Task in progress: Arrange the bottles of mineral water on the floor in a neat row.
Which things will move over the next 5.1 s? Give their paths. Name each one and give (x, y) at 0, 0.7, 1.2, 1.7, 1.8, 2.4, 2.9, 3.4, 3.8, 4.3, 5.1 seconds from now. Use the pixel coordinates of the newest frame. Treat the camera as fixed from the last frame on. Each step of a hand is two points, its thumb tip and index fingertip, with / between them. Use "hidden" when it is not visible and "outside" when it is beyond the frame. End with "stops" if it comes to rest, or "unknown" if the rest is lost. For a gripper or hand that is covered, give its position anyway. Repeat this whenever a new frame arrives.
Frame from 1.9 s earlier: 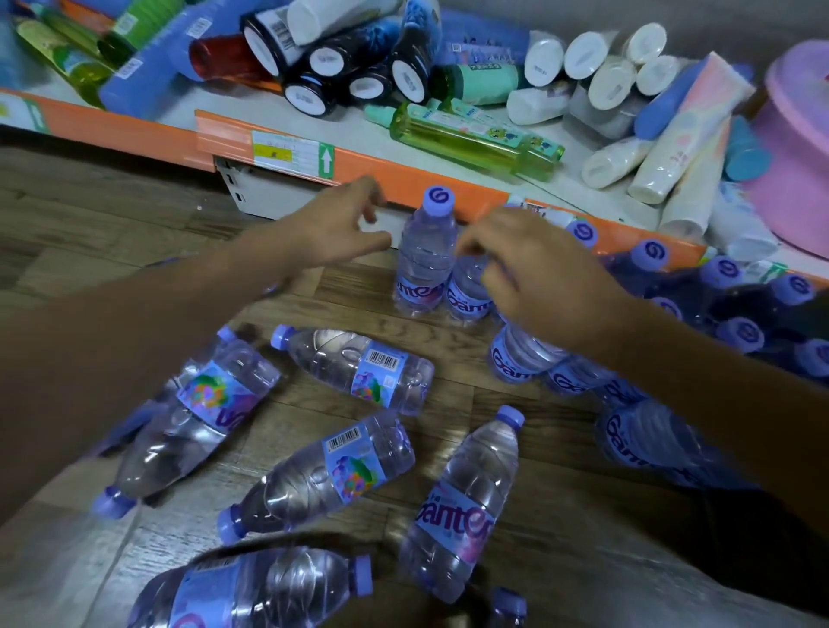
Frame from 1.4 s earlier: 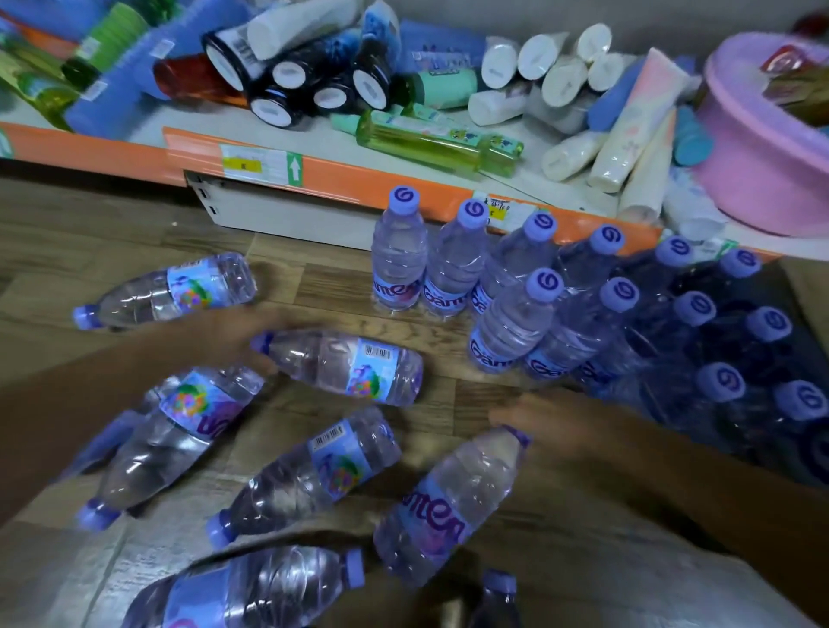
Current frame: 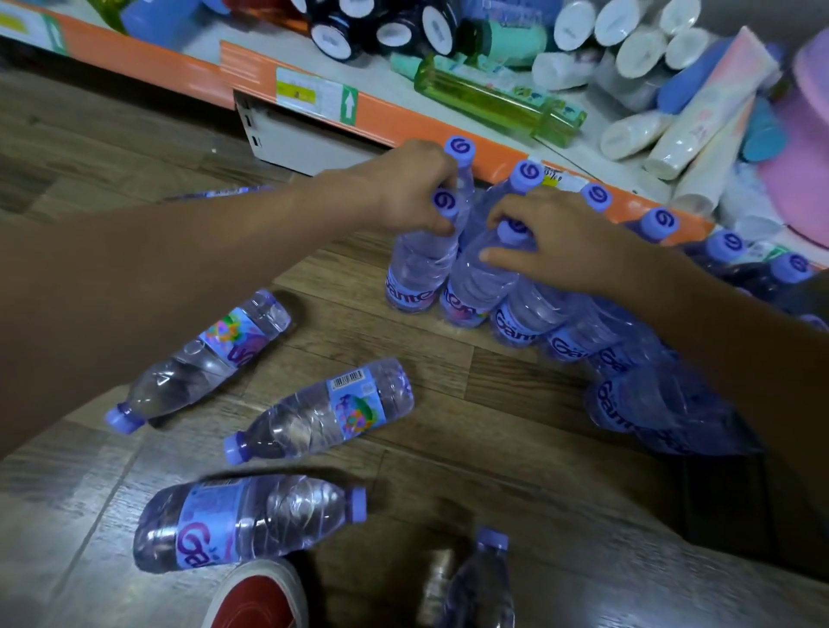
clear water bottle with purple cap: (422, 259) (429, 262) (439, 254) stops
clear water bottle with purple cap: (481, 277) (485, 284) (499, 272) stops
clear water bottle with purple cap: (324, 413) (324, 413) (331, 408) (377, 373) (445, 384) (545, 363) (544, 370) (546, 358) stops
clear water bottle with purple cap: (479, 585) (479, 585) (481, 603) (555, 593) (598, 522) (616, 388) (617, 388) (617, 381) stops
clear water bottle with purple cap: (201, 363) (201, 363) (201, 363) (201, 363) (201, 363) (201, 363) (201, 363) (201, 363) (201, 363) (204, 330) (414, 312)
clear water bottle with purple cap: (246, 521) (246, 521) (246, 521) (246, 521) (246, 521) (246, 521) (246, 521) (246, 521) (246, 521) (306, 484) (486, 339)
left hand: (456, 226)/(445, 191) (455, 235)/(451, 193) (327, 459)/(331, 388) (347, 387)/(351, 333) (483, 371)/(460, 320) (600, 344)/(577, 315) (602, 343)/(577, 299) (366, 342)/(336, 344) (177, 308)/(171, 305) (166, 396)/(172, 342) (433, 276)/(412, 253)
right hand: (483, 252)/(491, 222) (501, 255)/(498, 218) (461, 548)/(474, 548) (579, 515)/(625, 533) (625, 486)/(654, 488) (625, 354)/(644, 327) (633, 364)/(640, 330) (532, 433)/(520, 421) (335, 518)/(331, 481) (345, 459)/(372, 450) (493, 299)/(516, 293)

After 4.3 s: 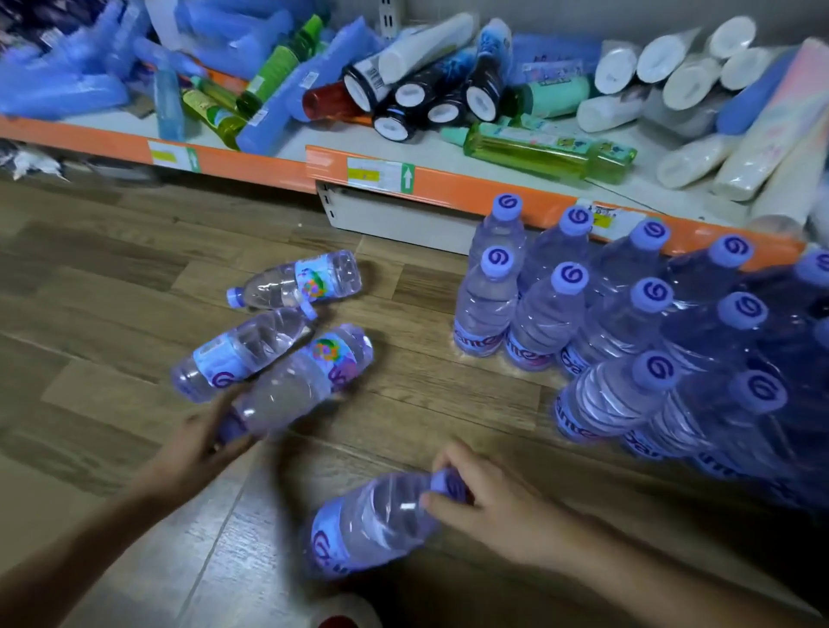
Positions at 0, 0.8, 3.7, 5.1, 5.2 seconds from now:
clear water bottle with purple cap: (298, 383) (468, 359) stops
clear water bottle with purple cap: (382, 521) (542, 380) (536, 370) stops
clear water bottle with purple cap: (297, 282) (297, 282) (607, 576) (807, 537) (804, 537)
clear water bottle with purple cap: (244, 351) (244, 351) (768, 602) outside outside
left hand: (268, 438)/(272, 391) (488, 323)/(467, 304) (667, 623)/(646, 554) outside outside
right hand: (416, 498)/(440, 490) (549, 342)/(572, 335) (774, 603)/(782, 559) outside outside

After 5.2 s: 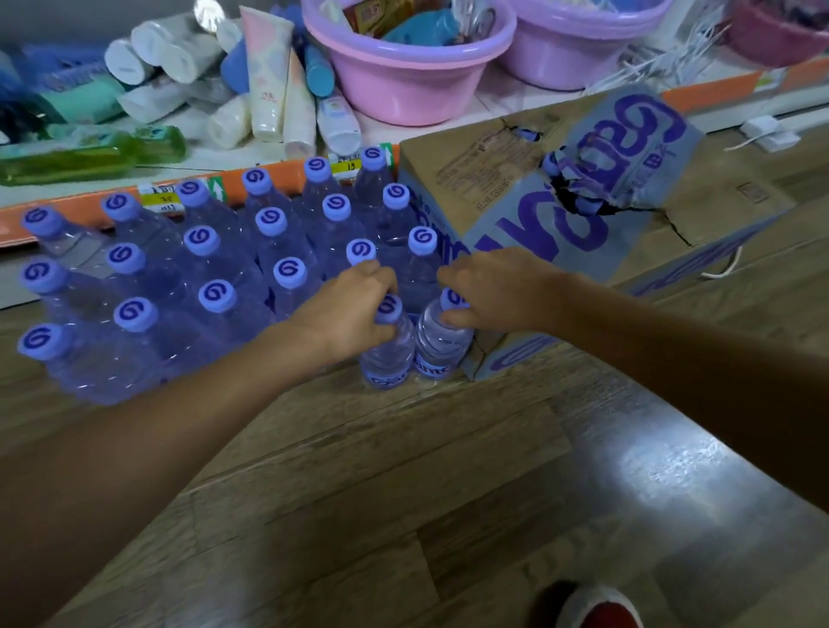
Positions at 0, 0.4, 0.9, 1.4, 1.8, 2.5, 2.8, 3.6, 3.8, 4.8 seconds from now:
clear water bottle with purple cap: (387, 346) (385, 339) (385, 339) (388, 352) (413, 374) (516, 386) (512, 389) (520, 378) stops
clear water bottle with purple cap: (443, 337) (442, 332) (442, 332) (437, 346) (511, 408) (571, 370) (567, 369) (578, 360) stops
clear water bottle with purple cap: (361, 260) (361, 260) (361, 260) (361, 260) (361, 260) (361, 260) (361, 260) (361, 260) (361, 260) (557, 502)
clear water bottle with purple cap: (420, 268) (420, 268) (420, 268) (420, 268) (420, 268) (420, 268) (420, 268) (420, 268) (420, 268) (744, 377)
left hand: (392, 324)/(386, 298) (354, 359)/(331, 355) (325, 222)/(342, 230) (394, 318)/(378, 294) (438, 369)/(423, 338) (548, 364)/(529, 341) (549, 367)/(528, 351) (583, 343)/(532, 328) (385, 252)/(360, 228) (662, 474)/(630, 452)
right hand: (439, 303)/(446, 275) (479, 254)/(466, 247) (545, 296)/(534, 286) (425, 324)/(431, 284) (531, 386)/(526, 361) (614, 340)/(581, 337) (605, 337)/(573, 331) (605, 334)/(593, 305) (485, 249)/(473, 245) (827, 321)/(815, 291)

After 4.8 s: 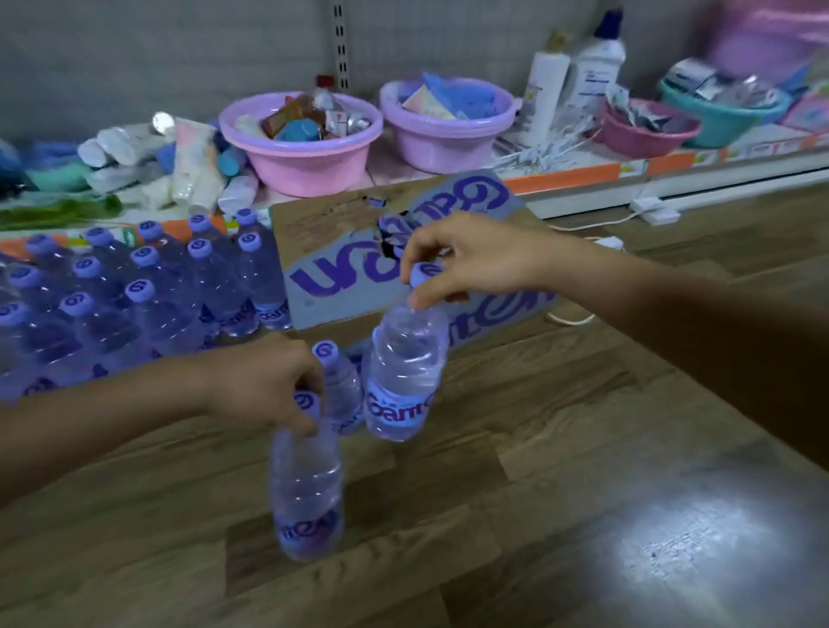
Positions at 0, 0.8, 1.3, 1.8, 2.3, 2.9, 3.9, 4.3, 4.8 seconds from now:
clear water bottle with purple cap: (110, 337) (110, 337) (110, 337) (110, 337) (110, 337) (172, 441) (534, 337) (528, 333) (522, 324)
clear water bottle with purple cap: (168, 324) (168, 324) (168, 324) (168, 324) (168, 324) (232, 454) (566, 326) (562, 322) (559, 313)
clear water bottle with purple cap: (306, 482) (439, 361) (438, 358) (437, 342) stops
clear water bottle with purple cap: (405, 359) (483, 347) (480, 346) (481, 338) stops
left hand: (317, 427)/(313, 415) (437, 329)/(428, 325) (437, 321)/(431, 314) (378, 249)/(360, 264) (96, 325)/(85, 287) (163, 408)/(156, 391) (536, 308)/(538, 297) (531, 295)/(516, 290) (402, 230)/(395, 234)
right hand: (407, 303)/(407, 285) (486, 320)/(470, 311) (490, 315)/(472, 312) (429, 282)/(424, 266) (140, 313)/(123, 270) (215, 416)/(223, 390) (580, 302)/(566, 289) (579, 295)/(555, 284) (492, 240)/(478, 219)

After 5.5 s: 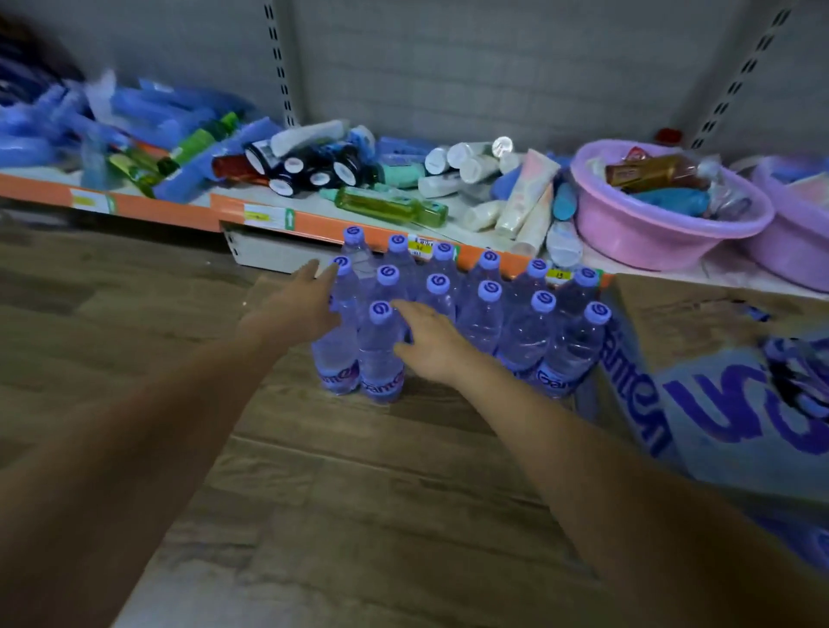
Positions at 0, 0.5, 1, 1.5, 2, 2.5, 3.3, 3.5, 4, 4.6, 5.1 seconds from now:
clear water bottle with purple cap: (335, 352) (370, 412) outside outside outside outside outside stops
clear water bottle with purple cap: (381, 352) (420, 451) outside outside outside outside outside stops
clear water bottle with purple cap: (481, 317) (481, 317) (481, 317) (481, 317) (481, 317) (481, 317) (481, 317) (481, 317) (482, 345) outside outside
clear water bottle with purple cap: (527, 334) (527, 334) (527, 334) (527, 334) (527, 334) (527, 334) (527, 334) (527, 334) (524, 356) outside outside
left hand: (334, 319)/(329, 266) (377, 425)/(378, 392) outside outside outside/(770, 625) outside/(765, 621) (643, 477)/(617, 459) (510, 354)/(498, 337) (494, 321)/(496, 305) outside outside
right hand: (392, 344)/(387, 303) (454, 482)/(442, 452) outside outside outside outside (769, 473)/(749, 457) (596, 364)/(582, 343) (548, 336)/(538, 316) outside outside

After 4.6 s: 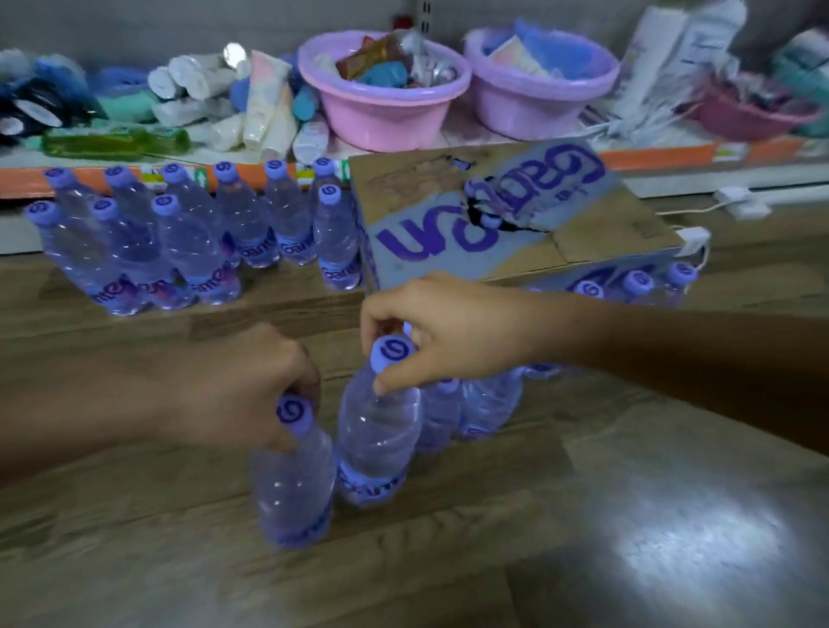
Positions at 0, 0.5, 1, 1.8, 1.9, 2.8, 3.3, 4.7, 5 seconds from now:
clear water bottle with purple cap: (294, 475) (567, 445) (559, 397) (545, 390) (547, 383) stops
clear water bottle with purple cap: (380, 425) (621, 412) (593, 371) (587, 378) (592, 389) stops
clear water bottle with purple cap: (194, 250) (194, 250) (194, 250) (194, 250) (194, 250) (210, 266) (205, 316) (628, 372) (619, 369)
clear water bottle with purple cap: (337, 238) (337, 238) (337, 238) (337, 238) (337, 238) (323, 240) (324, 286) (682, 356) (681, 353)
left hand: (306, 442)/(318, 409) (583, 416)/(564, 400) (577, 357)/(577, 360) (573, 371)/(566, 349) (580, 342)/(576, 304) (184, 223)/(182, 194) (171, 292)/(163, 270) (677, 337)/(694, 337) (671, 331)/(670, 336)
right hand: (367, 383)/(373, 357) (659, 402)/(639, 384) (629, 354)/(607, 335) (621, 362)/(602, 339) (619, 337)/(598, 315) (320, 214)/(326, 192) (315, 249)/(319, 230) (708, 326)/(690, 307) (715, 328)/(697, 311)

